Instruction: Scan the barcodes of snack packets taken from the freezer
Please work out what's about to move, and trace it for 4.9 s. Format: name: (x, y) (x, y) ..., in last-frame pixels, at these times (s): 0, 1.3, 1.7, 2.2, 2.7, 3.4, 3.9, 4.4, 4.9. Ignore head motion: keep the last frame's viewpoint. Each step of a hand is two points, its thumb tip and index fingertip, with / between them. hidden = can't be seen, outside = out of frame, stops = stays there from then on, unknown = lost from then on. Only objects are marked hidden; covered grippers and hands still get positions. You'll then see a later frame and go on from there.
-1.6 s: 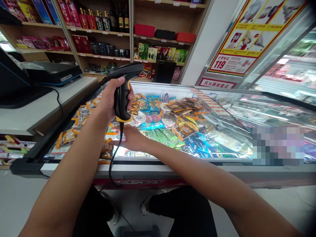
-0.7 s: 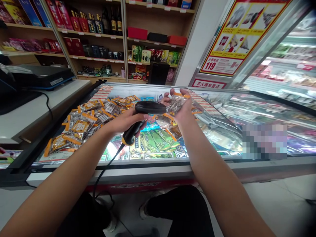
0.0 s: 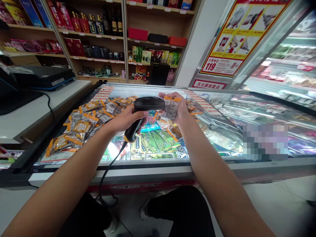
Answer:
black and yellow barcode scanner: (141, 114) (113, 92) (124, 100) (136, 113) (131, 106) (109, 93) (120, 99) (130, 106) (127, 104)
orange-edged snack packet: (171, 109) (154, 128) stops
orange-edged snack packet: hidden (135, 102) (151, 94) (160, 93) (156, 96) hidden hidden hidden hidden
orange-edged snack packet: hidden hidden hidden hidden hidden (125, 103) (145, 89) (149, 94) (154, 99)
left hand: (150, 113)/(145, 119) (118, 80)/(119, 93) (131, 95)/(129, 101) (144, 112)/(140, 117) (137, 101)/(134, 109) (113, 83)/(112, 92) (127, 93)/(126, 101) (135, 100)/(133, 109) (134, 98)/(133, 107)
right hand: (165, 91)/(160, 97) (137, 104)/(136, 100) (148, 96)/(149, 93) (163, 87)/(154, 91) (153, 98)/(151, 93) (120, 106)/(122, 99) (145, 90)/(142, 89) unknown

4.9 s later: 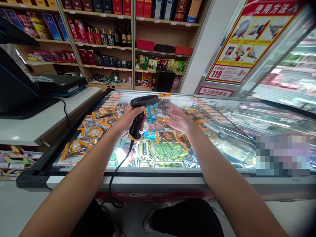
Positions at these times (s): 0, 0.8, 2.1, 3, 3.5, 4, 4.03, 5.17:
black and yellow barcode scanner: (139, 113) (125, 102) (153, 124) (126, 103) (147, 117) (149, 119) (149, 119) (123, 102)
orange-edged snack packet: hidden (137, 117) (170, 107) hidden hidden hidden hidden hidden
orange-edged snack packet: hidden hidden hidden (140, 123) (167, 104) (167, 104) (168, 105) hidden
left hand: (146, 107)/(144, 115) (129, 94)/(129, 104) (158, 131)/(153, 129) (132, 96)/(129, 103) (152, 122)/(148, 123) (154, 125)/(148, 126) (154, 125)/(148, 125) (130, 93)/(127, 101)
right hand: (164, 109)/(159, 100) (136, 119)/(134, 113) (175, 99)/(174, 105) (141, 124)/(139, 120) (168, 101)/(170, 110) (170, 100)/(173, 109) (171, 100)/(175, 109) unknown

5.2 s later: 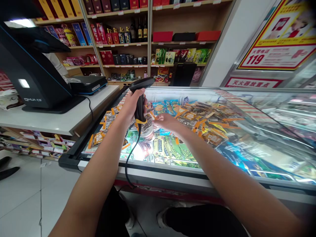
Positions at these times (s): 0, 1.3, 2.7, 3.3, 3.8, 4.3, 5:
black and yellow barcode scanner: (140, 97) (141, 99) (156, 107) (149, 104) (129, 93) (132, 96) (163, 115)
orange-edged snack packet: hidden hidden (175, 104) (189, 98) hidden hidden hidden
left hand: (147, 87)/(144, 96) (147, 91)/(144, 97) (163, 108)/(159, 111) (156, 101)/(153, 105) (132, 79)/(132, 91) (136, 85)/(135, 94) (171, 118)/(164, 123)

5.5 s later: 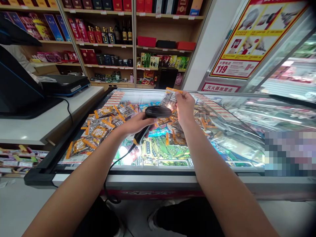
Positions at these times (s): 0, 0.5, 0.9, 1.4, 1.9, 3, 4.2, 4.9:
black and yellow barcode scanner: (152, 118) (151, 117) (130, 102) (116, 96) (139, 105) (119, 98) (141, 107) (137, 104)
orange-edged snack packet: (169, 98) (170, 98) (170, 110) hidden hidden hidden hidden hidden
orange-edged snack packet: hidden hidden hidden (129, 122) (162, 96) (164, 111) hidden hidden
orange-edged snack packet: hidden hidden hidden hidden hidden hidden (160, 100) (167, 97)
left hand: (159, 121)/(153, 125) (158, 121)/(152, 125) (137, 98)/(134, 102) (119, 84)/(118, 93) (146, 110)/(141, 112) (125, 91)/(122, 95) (149, 108)/(144, 112) (145, 106)/(141, 109)
right hand: (176, 87)/(174, 94) (178, 88)/(177, 93) (169, 111)/(172, 113) (123, 122)/(126, 125) (168, 90)/(168, 95) (159, 112)/(164, 112) (162, 96)/(162, 96) (167, 95)/(166, 93)

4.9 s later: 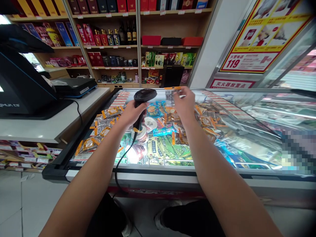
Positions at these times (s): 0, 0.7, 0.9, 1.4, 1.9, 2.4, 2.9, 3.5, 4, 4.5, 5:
black and yellow barcode scanner: (142, 104) (121, 97) (118, 96) (125, 97) (155, 115) (153, 113) (140, 103) (113, 95) (122, 96) (146, 106) (152, 111)
orange-edged snack packet: hidden hidden (119, 127) (142, 108) (160, 107) (180, 107) (184, 106) hidden hidden hidden hidden
orange-edged snack packet: hidden hidden hidden hidden hidden hidden hidden (132, 111) (138, 108) (167, 101) (173, 101)
left hand: (150, 105)/(147, 108) (125, 84)/(123, 92) (121, 81)/(121, 91) (129, 85)/(128, 96) (163, 116)/(158, 119) (160, 113)/(156, 117) (146, 98)/(144, 104) (115, 83)/(115, 92) (127, 88)/(124, 95) (153, 108)/(149, 111) (159, 113)/(155, 118)
right hand: (173, 93)/(171, 92) (129, 124)/(130, 123) (117, 132)/(121, 129) (153, 103)/(153, 105) unknown

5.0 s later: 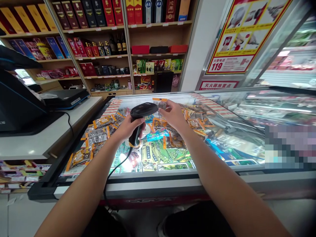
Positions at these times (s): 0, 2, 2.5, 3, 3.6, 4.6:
black and yellow barcode scanner: (140, 118) (99, 106) (105, 105) (113, 106) (133, 116) (126, 112)
orange-edged snack packet: hidden hidden hidden hidden (159, 111) (180, 98)
left hand: (147, 120)/(143, 125) (94, 90)/(101, 102) (105, 93)/(106, 102) (117, 99)/(116, 104) (139, 119)/(136, 122) (132, 111)/(131, 115)

